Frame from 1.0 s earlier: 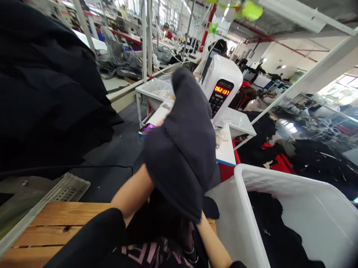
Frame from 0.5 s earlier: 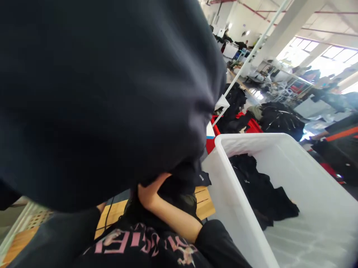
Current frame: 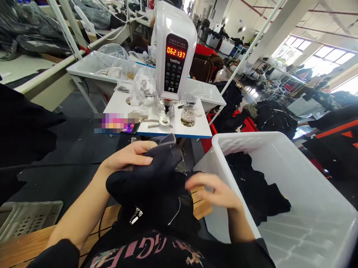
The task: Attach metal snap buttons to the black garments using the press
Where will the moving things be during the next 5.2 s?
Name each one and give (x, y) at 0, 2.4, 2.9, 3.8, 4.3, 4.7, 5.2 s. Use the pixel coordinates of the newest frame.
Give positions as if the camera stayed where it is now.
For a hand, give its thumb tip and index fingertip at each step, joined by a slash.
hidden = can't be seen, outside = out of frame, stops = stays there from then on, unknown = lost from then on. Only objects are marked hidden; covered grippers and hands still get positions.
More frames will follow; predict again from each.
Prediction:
black garment with pocket flap: (154, 186) (164, 142) (217, 173) (161, 147) (161, 144) (160, 146) (161, 147)
left hand: (157, 157)/(158, 155) (156, 121)/(160, 121) (169, 160)/(168, 159) (155, 117)/(154, 122) (160, 116)/(159, 120) stops
right hand: (191, 197)/(182, 184) (194, 127)/(197, 131) unknown

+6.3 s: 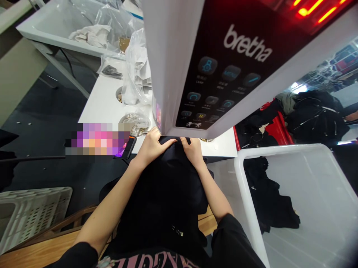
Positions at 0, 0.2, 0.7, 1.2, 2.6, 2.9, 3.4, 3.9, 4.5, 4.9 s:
black garment with pocket flap: (163, 192) (164, 192) (165, 194) (165, 193) (163, 198) (165, 200) (164, 200) (166, 201) (178, 240) (180, 251)
left hand: (176, 140)/(171, 137) (176, 140)/(170, 139) (174, 139)/(172, 133) (175, 140)/(171, 134) (165, 134)/(163, 135) (165, 134)/(164, 135) (165, 134)/(164, 135) (165, 134)/(163, 135) (161, 226)/(165, 235) (160, 232)/(175, 227)
right hand: (182, 136)/(180, 138) (183, 138)/(180, 139) (182, 142)/(172, 137) (184, 143)/(176, 137) (180, 134)/(179, 135) (180, 134)/(179, 135) (181, 134)/(180, 135) (183, 133)/(182, 135) (221, 213)/(212, 217) (216, 226)/(202, 226)

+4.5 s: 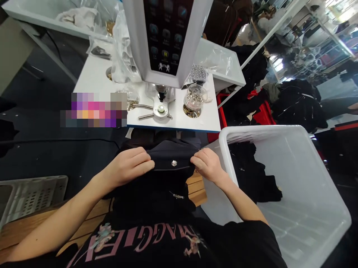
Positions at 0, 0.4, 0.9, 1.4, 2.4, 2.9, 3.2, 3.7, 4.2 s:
black garment with pocket flap: (162, 173) (164, 183) (162, 184) (153, 180) (151, 175) (142, 195) (143, 208) (147, 182) (142, 180)
left hand: (148, 161)/(152, 168) (147, 168)/(161, 169) (142, 174)/(142, 157) (129, 185)/(122, 167) (129, 197)/(118, 181) (136, 198)/(140, 188) (190, 241)/(198, 222) (174, 205)/(184, 202) (109, 189)/(111, 186)
right hand: (197, 157)/(190, 162) (194, 168)/(183, 167) (197, 163)/(188, 154) (200, 161)/(195, 158) unknown

